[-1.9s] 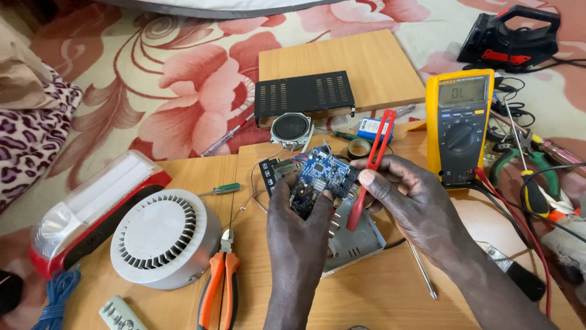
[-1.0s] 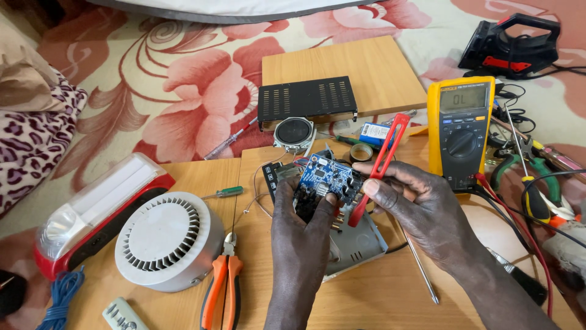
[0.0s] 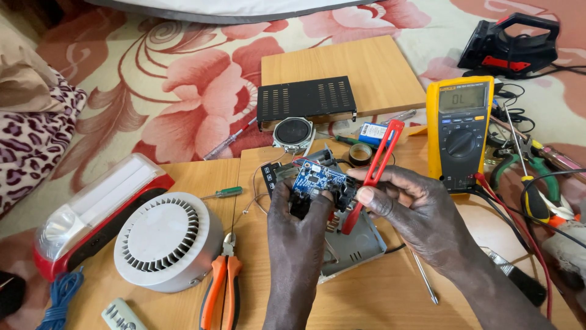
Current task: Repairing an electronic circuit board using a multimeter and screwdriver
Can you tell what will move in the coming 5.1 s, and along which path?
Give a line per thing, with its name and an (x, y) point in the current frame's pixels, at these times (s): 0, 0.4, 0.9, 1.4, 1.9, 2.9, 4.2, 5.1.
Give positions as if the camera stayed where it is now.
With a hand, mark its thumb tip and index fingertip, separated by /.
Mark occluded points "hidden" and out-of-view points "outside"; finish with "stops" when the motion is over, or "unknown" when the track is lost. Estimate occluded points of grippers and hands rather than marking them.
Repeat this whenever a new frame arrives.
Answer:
blue circuit board: (323, 187) (325, 183) (328, 184) (329, 184) (332, 184) (326, 191) (344, 197) (349, 203)
red toothbrush: (372, 178) (374, 172) (376, 171) (377, 170) (378, 169) (373, 175) (396, 150) (422, 136)
left hand: (324, 198)/(316, 180) (337, 203)/(313, 177) (338, 201)/(319, 175) (341, 200)/(323, 180) (335, 197)/(329, 186) (332, 202)/(333, 188) (353, 208)/(342, 195) (355, 213)/(339, 198)
right hand: (365, 201)/(351, 174) (371, 182)/(358, 168) (372, 190)/(361, 165) (375, 187)/(362, 165) (377, 182)/(362, 163) (372, 195)/(354, 174) (402, 151)/(395, 142) (428, 138)/(422, 131)

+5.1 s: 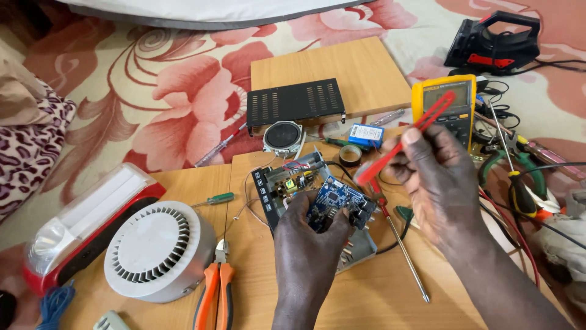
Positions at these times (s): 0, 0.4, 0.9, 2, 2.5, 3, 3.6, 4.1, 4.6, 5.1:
blue circuit board: (338, 206) (336, 205) (339, 201) (325, 202) (323, 198) (329, 199) (347, 211) (338, 207) (335, 206) (349, 214)
red toothbrush: (406, 138) (415, 139) (388, 147) (401, 148) (348, 176) (413, 137) (388, 152) (395, 155) (406, 143) (356, 168)
left hand: (343, 216)/(328, 201) (340, 213)/(325, 197) (331, 204)/(331, 199) (300, 203)/(315, 193) (309, 201)/(324, 203) (306, 199)/(321, 195) (342, 229)/(342, 211) (334, 214)/(323, 202) (329, 211)/(317, 199) (344, 243)/(334, 207)
right hand: (412, 140)/(406, 133) (421, 138)/(417, 132) (385, 153)/(382, 142) (408, 147)/(405, 143) (345, 191)/(350, 177) (417, 140)/(413, 131) (391, 151)/(386, 145) (396, 157)/(397, 148) (403, 146)/(406, 137) (353, 180)/(351, 167)

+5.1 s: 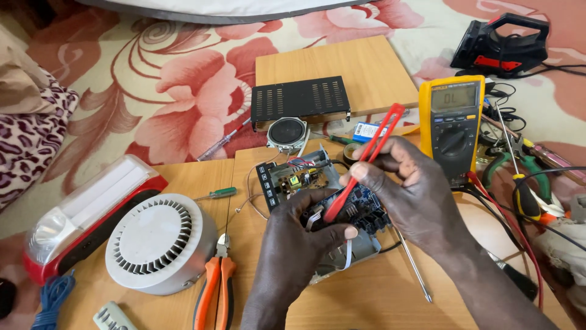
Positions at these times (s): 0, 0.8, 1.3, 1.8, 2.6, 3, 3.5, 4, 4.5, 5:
blue circuit board: (354, 210) (356, 210) (357, 212) (352, 209) (298, 182) (287, 182) (292, 182) (293, 184) stops
red toothbrush: (363, 163) (369, 153) (367, 160) (423, 128) (388, 158) (386, 161) (385, 165) (380, 165) stops
left hand: (349, 238)/(339, 202) (344, 226)/(348, 200) (344, 230)/(348, 208) (341, 223)/(338, 201) (292, 199)/(279, 188) (285, 201)/(280, 177) (284, 198)/(279, 182) (287, 200)/(289, 183) (284, 200)/(283, 185) (288, 196)/(291, 182)
right hand: (361, 175)/(358, 162) (364, 159)/(364, 152) (361, 171)/(361, 159) (393, 143)/(413, 127) (391, 174)/(392, 162) (385, 184)/(394, 165) (387, 187)/(396, 174) (394, 181)/(399, 158) (366, 190)/(366, 174) (350, 205)/(344, 178)

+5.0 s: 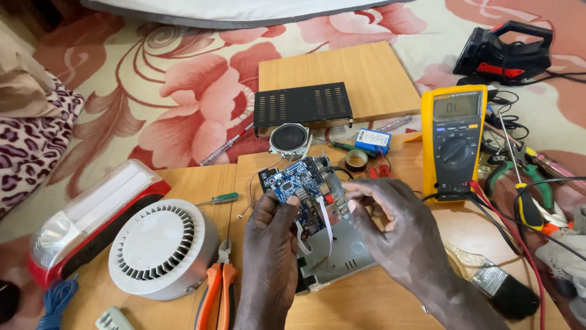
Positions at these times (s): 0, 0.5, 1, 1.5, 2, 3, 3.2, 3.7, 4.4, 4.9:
blue circuit board: (299, 194) (304, 194) (275, 195) (276, 196) (276, 195) (310, 202) (318, 207) (328, 211) (325, 208) (322, 205)
left hand: (292, 203)/(295, 189) (289, 203)/(295, 183) (258, 206)/(259, 187) (260, 204)/(264, 190) (259, 205)/(263, 192) (294, 217)/(283, 182) (307, 220)/(291, 179) (325, 229)/(298, 196) (356, 260)/(348, 224) (350, 254)/(347, 225)
right hand: (354, 213)/(348, 187) (345, 211)/(338, 189) (320, 245)/(339, 230) (348, 239)/(341, 236) (340, 230)/(342, 220) (344, 217)/(342, 211) (362, 210)/(363, 215) (361, 209)/(367, 227) stops

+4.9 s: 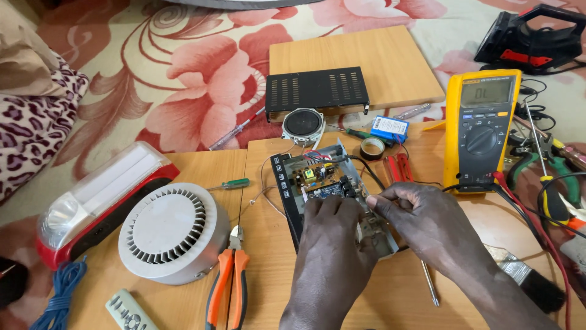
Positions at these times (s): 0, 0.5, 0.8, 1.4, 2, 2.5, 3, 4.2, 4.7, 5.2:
blue circuit board: (335, 195) (342, 195) (341, 195) (343, 199) (347, 203) (350, 219) (349, 218) (351, 218) (351, 217) (382, 225)
left hand: (363, 246)/(360, 217) (366, 243)/(368, 231) (364, 247)/(367, 232) (370, 245)/(372, 233) (371, 246)/(376, 235) (324, 218)/(318, 219) (313, 242)/(323, 216) (335, 231)/(326, 215) (339, 229)/(329, 222) (335, 231)/(323, 214)
right hand: (373, 203)/(382, 220) (374, 202)/(381, 220) (373, 202)/(380, 219) (375, 200)/(385, 222) (374, 199)/(390, 224) (374, 198)/(390, 225) (374, 199)/(392, 225) (375, 199)/(395, 225) (374, 203)/(390, 223) (424, 187)/(410, 180)

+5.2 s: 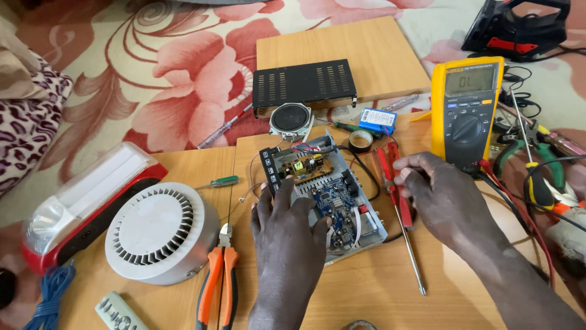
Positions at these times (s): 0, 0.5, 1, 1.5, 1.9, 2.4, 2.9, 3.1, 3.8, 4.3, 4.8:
red-handled screwdriver: (399, 217) (404, 219) (417, 185) (341, 179) (415, 138) (432, 134) (429, 135) (427, 134) (429, 134) (433, 134) (416, 141)
left hand: (325, 225)/(312, 209) (310, 221)/(315, 212) (322, 184)/(332, 159) (307, 195)/(339, 184) (322, 202)/(335, 180) (315, 182)/(333, 172) (305, 180)/(342, 182) (303, 180)/(345, 179) (303, 178)/(336, 190) (302, 178)/(341, 174) (294, 180)/(343, 175)
right hand: (411, 178)/(398, 171) (395, 201)/(413, 211) (422, 166)/(401, 167) (349, 194)/(317, 171) (422, 142)/(405, 137) (426, 145)/(417, 134) (412, 151)/(407, 140) (411, 151)/(406, 141) (411, 153)/(405, 138) (409, 155)/(405, 139) (392, 160)/(387, 147)

